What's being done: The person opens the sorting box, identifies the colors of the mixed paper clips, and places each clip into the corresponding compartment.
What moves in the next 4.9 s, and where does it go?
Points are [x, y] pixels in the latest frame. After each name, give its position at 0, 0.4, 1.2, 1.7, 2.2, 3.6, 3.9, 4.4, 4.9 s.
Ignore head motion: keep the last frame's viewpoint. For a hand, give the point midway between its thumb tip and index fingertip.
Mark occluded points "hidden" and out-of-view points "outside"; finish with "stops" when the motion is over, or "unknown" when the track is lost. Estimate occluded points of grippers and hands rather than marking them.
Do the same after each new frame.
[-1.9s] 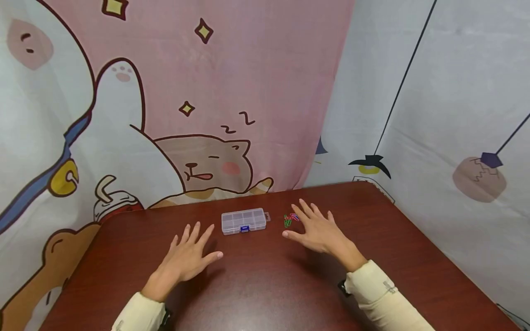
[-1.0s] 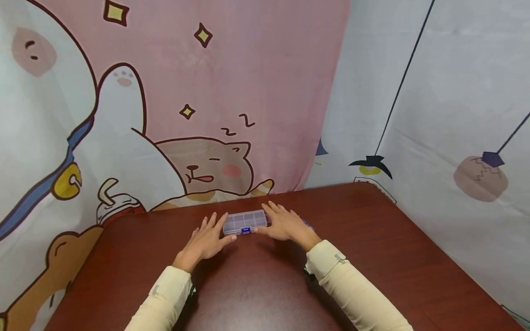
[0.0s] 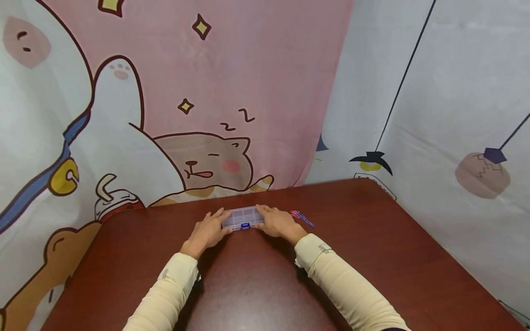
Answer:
right hand: [261, 216] [261, 216] [260, 216] [252, 217] stops

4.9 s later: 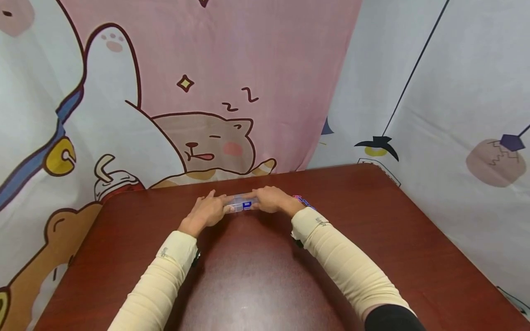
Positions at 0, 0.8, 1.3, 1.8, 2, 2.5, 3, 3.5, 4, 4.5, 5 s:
right hand: [252, 203] [258, 205] [260, 205] [263, 206] [264, 206] [262, 207] [260, 204] [258, 206] [259, 207] [258, 204] [258, 197]

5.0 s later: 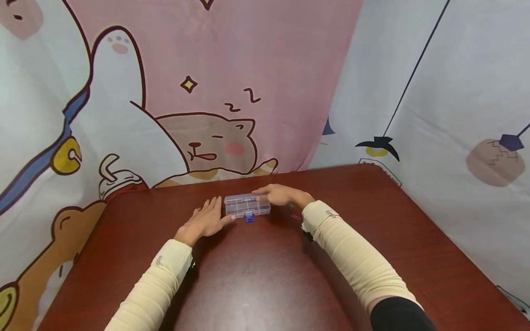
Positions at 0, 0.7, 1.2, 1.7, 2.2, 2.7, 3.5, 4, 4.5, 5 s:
right hand: [260, 197] [259, 186] [261, 174] [265, 170] [266, 171] [266, 171] [288, 164] [305, 171] [317, 191] [320, 202]

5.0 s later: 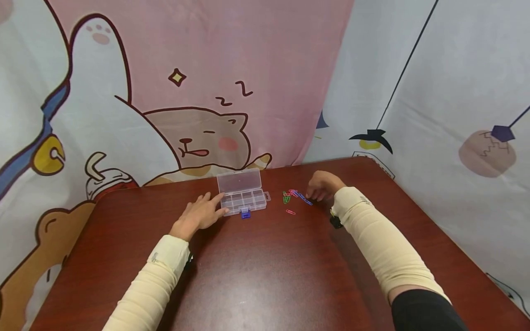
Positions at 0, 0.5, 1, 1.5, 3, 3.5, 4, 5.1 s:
blue paper clip: [309, 202] [306, 201] [301, 196] [277, 187] [258, 197] stops
right hand: [315, 197] [314, 203] [305, 196] [280, 186] [269, 186] [292, 181] [312, 188] [307, 198]

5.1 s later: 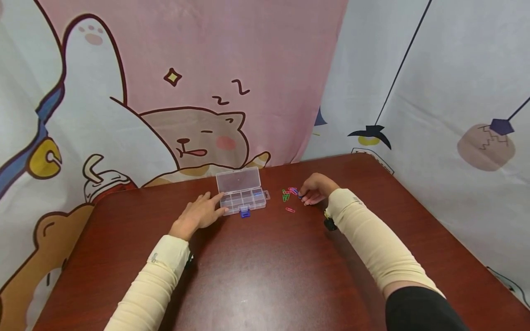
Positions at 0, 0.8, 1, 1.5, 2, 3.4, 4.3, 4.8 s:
blue paper clip: [301, 195] [300, 194] [300, 194] [298, 194] [297, 194] [259, 192] [257, 196] hidden
right hand: [306, 196] [309, 197] [309, 196] [307, 195] [306, 195] [264, 191] [282, 180] [299, 185]

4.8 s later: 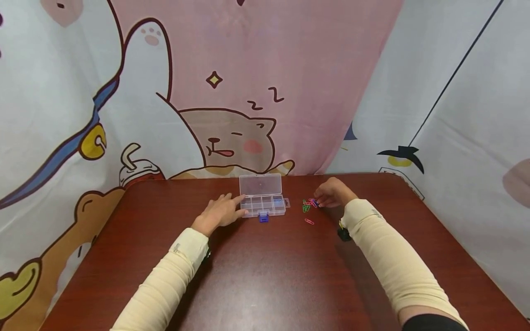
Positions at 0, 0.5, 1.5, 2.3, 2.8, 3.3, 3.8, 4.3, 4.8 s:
blue paper clip: [316, 203] [316, 202] [316, 203] [299, 196] [282, 198] [281, 200] [278, 202] hidden hidden
right hand: [322, 197] [325, 204] [325, 205] [308, 198] [290, 198] [289, 197] [291, 197] [295, 195] [319, 198]

